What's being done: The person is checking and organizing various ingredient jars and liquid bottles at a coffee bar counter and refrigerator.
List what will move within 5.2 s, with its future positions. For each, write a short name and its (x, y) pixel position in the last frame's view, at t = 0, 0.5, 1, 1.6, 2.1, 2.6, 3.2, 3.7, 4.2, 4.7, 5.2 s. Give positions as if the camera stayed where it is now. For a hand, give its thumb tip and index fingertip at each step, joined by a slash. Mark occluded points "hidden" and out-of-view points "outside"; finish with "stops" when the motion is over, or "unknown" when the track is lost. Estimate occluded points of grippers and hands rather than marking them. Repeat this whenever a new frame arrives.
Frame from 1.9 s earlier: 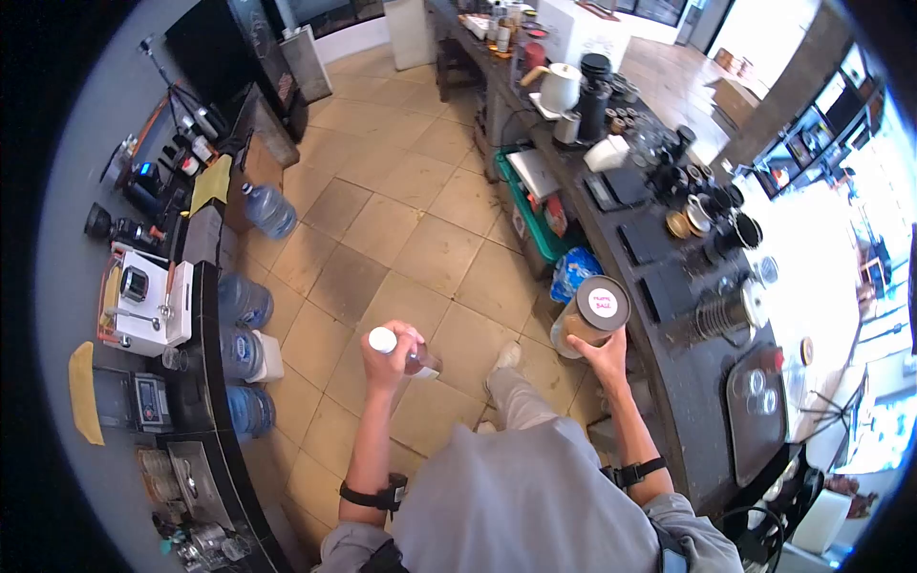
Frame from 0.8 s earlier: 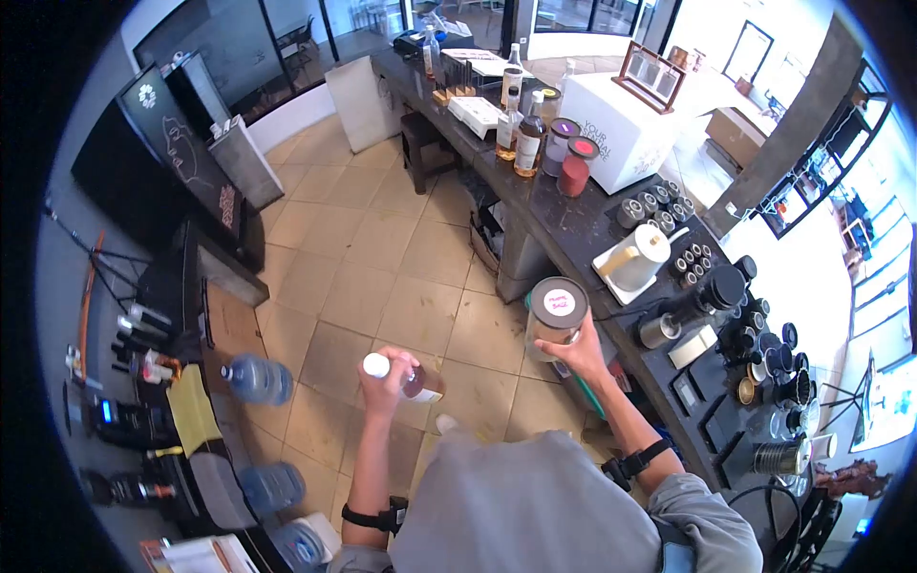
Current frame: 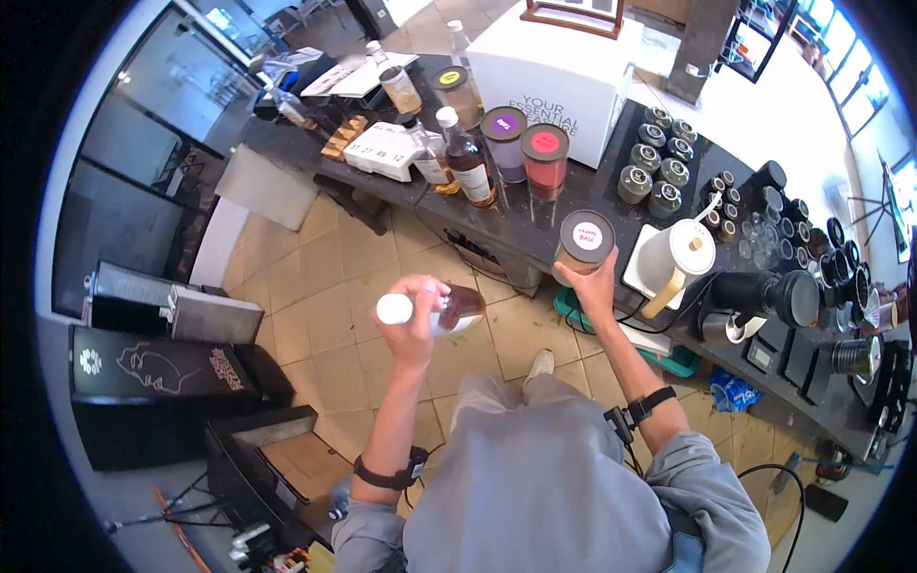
powder jar with white Frappe Base sticker: (582, 249) (559, 156) (556, 139) (556, 137) (578, 152) (622, 184) hidden hidden hidden hidden hidden
syrup bottle with yellow label: (441, 308) (466, 188) (503, 171) (505, 163) (515, 164) (540, 174) hidden hidden hidden hidden hidden
left hand: (427, 285)/(436, 295) (496, 173)/(487, 178) (526, 165)/(516, 163) (530, 167)/(522, 148) (533, 174)/(517, 149) (535, 199)/(506, 164) (710, 491)/(696, 482) (653, 416)/(647, 411) (699, 467)/(697, 464) outside outside
right hand: (559, 267)/(600, 239) (566, 219)/(613, 211) (569, 212)/(598, 211) (571, 208)/(592, 209) (578, 239)/(609, 227) (574, 354)/(579, 345) (540, 520)/(547, 517) (534, 532)/(544, 530) (585, 570)/(592, 569) outside outside

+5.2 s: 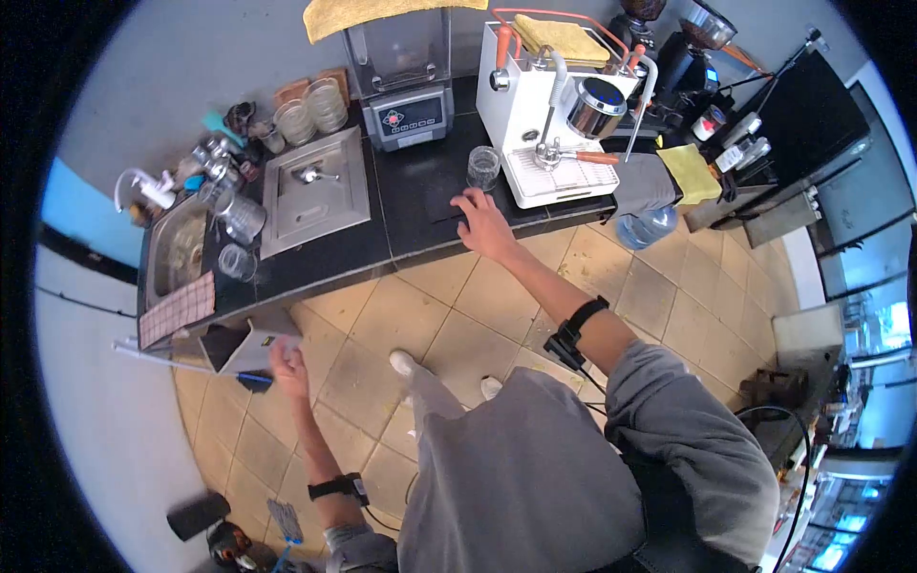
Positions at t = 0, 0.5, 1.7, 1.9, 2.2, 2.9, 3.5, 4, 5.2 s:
clear drinking glass: (238, 262) (234, 262) (232, 275) (233, 293) (246, 308) (363, 507) outside outside outside
clear drinking glass: (483, 168) (482, 163) (496, 178) (480, 172) (385, 189) (324, 359) outside outside outside
left hand: (294, 352)/(284, 340) (247, 265)/(219, 252) (202, 273)/(217, 269) (201, 298)/(221, 283) (213, 316)/(234, 297) (351, 545)/(346, 515) outside outside outside
right hand: (462, 229)/(455, 204) (439, 187)/(439, 155) (474, 175)/(484, 151) (458, 166)/(478, 149) (372, 163)/(370, 175) (305, 332)/(304, 352) outside outside outside

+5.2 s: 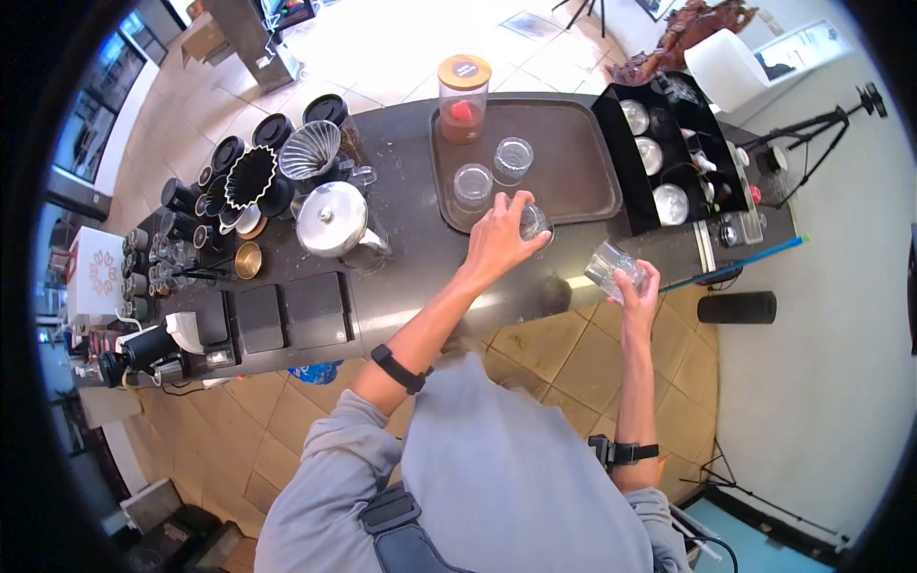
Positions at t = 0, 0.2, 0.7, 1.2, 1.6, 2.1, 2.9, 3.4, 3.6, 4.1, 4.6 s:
clear drinking glass: (533, 222) (525, 204) (525, 193) (520, 196) stops
clear drinking glass: (615, 271) (600, 217) (557, 177) stops
clear jar with wooden lid and red scoop: (463, 99) (463, 99) (463, 99) (463, 99) (463, 99) (463, 99) (459, 109) (469, 105) (498, 96) (556, 224) (524, 395)
left hand: (545, 237)/(529, 202) (542, 212)/(529, 180) (546, 202)/(535, 171) (539, 207)/(532, 169) (506, 183)/(487, 155) (490, 198)/(470, 164) (493, 178)/(453, 156) (459, 137)/(430, 139) (438, 117)/(440, 117) (464, 240)/(476, 219) (472, 453)/(480, 420)
right hand: (622, 271)/(637, 261) (602, 217)/(621, 206) (565, 184)/(571, 152) (559, 199)/(555, 158) (549, 173)/(549, 130) (498, 157)/(500, 110) (441, 98)/(440, 66) (464, 98)/(465, 60) (498, 80)/(501, 33) (570, 256)/(578, 163) (577, 447)/(566, 406)

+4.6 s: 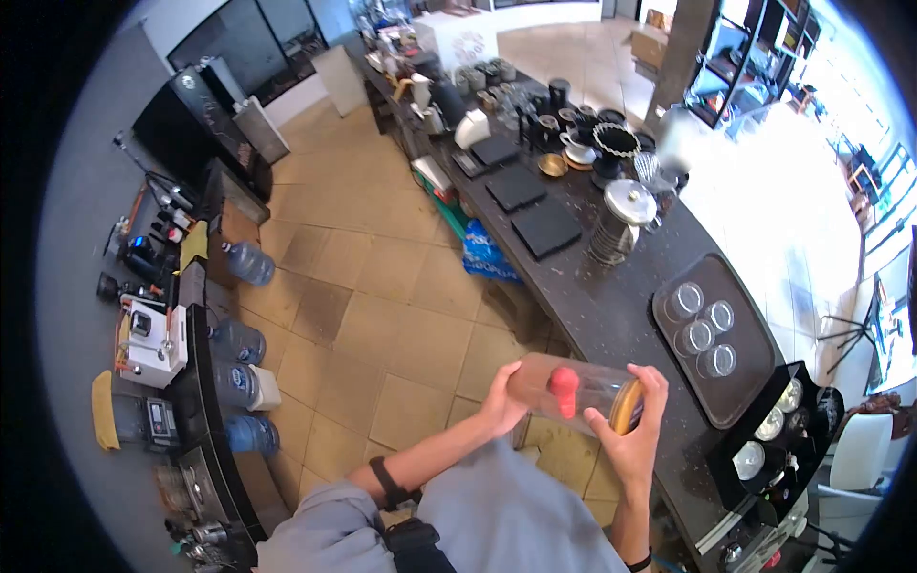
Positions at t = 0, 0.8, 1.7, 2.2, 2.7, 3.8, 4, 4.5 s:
clear jar with wooden lid and red scoop: (573, 394) (317, 308) (278, 180) (309, 122) (345, 99) (400, 83) (402, 82) (407, 81)
left hand: (515, 360)/(543, 361) (278, 318)/(294, 313) (249, 194)/(261, 192) (285, 127)/(294, 129) (333, 95)/(343, 101) (386, 85)/(396, 79) (388, 83)/(397, 78) (394, 85)/(401, 78)
right hand: (590, 415)/(633, 373) (289, 304)/(307, 262) (269, 157)/(286, 140) (295, 110)/(315, 94) (327, 84)/(347, 73) (385, 69)/(397, 54) (388, 69)/(400, 54) (392, 67)/(404, 52)

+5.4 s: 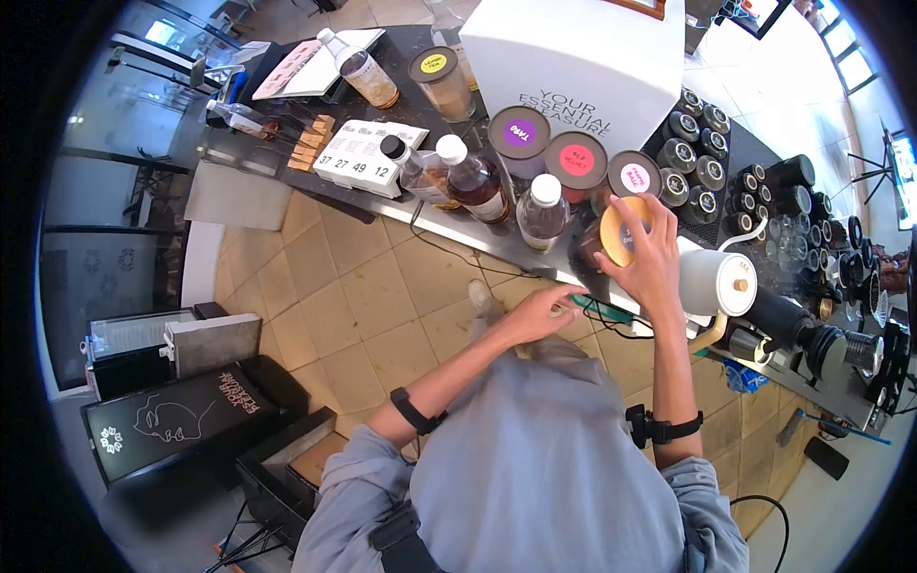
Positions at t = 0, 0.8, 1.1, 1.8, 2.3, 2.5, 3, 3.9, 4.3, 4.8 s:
syrup bottle with yellow label: (542, 215) (542, 215) (542, 215) (542, 215) (542, 215) (542, 215) (537, 216) (553, 220) (549, 211) (512, 275)
dark amber syrup bottle with white label: (476, 183) (476, 183) (476, 183) (476, 183) (476, 183) (476, 183) (487, 181) (480, 199) (419, 324) (356, 434)
left hand: (579, 315)/(585, 287) (420, 229)/(433, 231) (466, 290)/(470, 298) (625, 433)/(619, 436) (438, 178)/(451, 156) (464, 171)/(454, 125) (492, 145)/(490, 149) (488, 181)/(479, 191) (388, 327)/(394, 344) (310, 451)/(327, 464)
right hand: (607, 257)/(618, 200) (541, 283)/(544, 268) (571, 350)/(573, 344) (529, 483)/(529, 480) (609, 408)/(610, 403) (595, 361)/(597, 354) (521, 190)/(548, 170) (539, 164)/(534, 184) (531, 168)/(532, 189) (442, 277)/(460, 295)

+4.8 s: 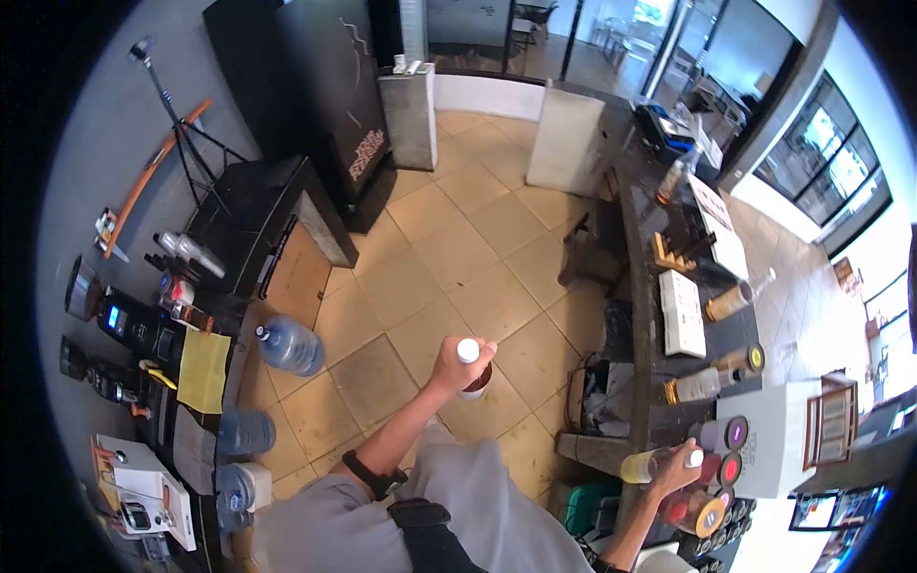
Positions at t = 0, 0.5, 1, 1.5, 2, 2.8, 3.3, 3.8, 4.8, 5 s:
syrup bottle with yellow label: (655, 464) (530, 342) (475, 218) (503, 145) (623, 178) (679, 207) (679, 209) (689, 194) (677, 210) (677, 210)
dark amber syrup bottle with white label: (471, 371) (380, 303) (345, 245) (395, 159) (532, 136) (659, 180) (664, 187) stops
left hand: (492, 347)/(474, 366) (372, 261)/(366, 283) (345, 196)/(346, 210) (406, 120)/(399, 127) (550, 105)/(539, 109) (686, 159)/(675, 158) (691, 169)/(683, 169) (678, 168)/(682, 165) (415, 142)/(417, 144) (351, 126)/(352, 123)
right hand: (694, 440)/(680, 453) (531, 277)/(531, 288) (459, 167)/(462, 174) (496, 104)/(497, 111) (638, 123)/(631, 136) (699, 168)/(698, 182) (698, 176)/(698, 185) (703, 164)/(716, 162) (543, 247)/(543, 253) (504, 201)/(507, 207)

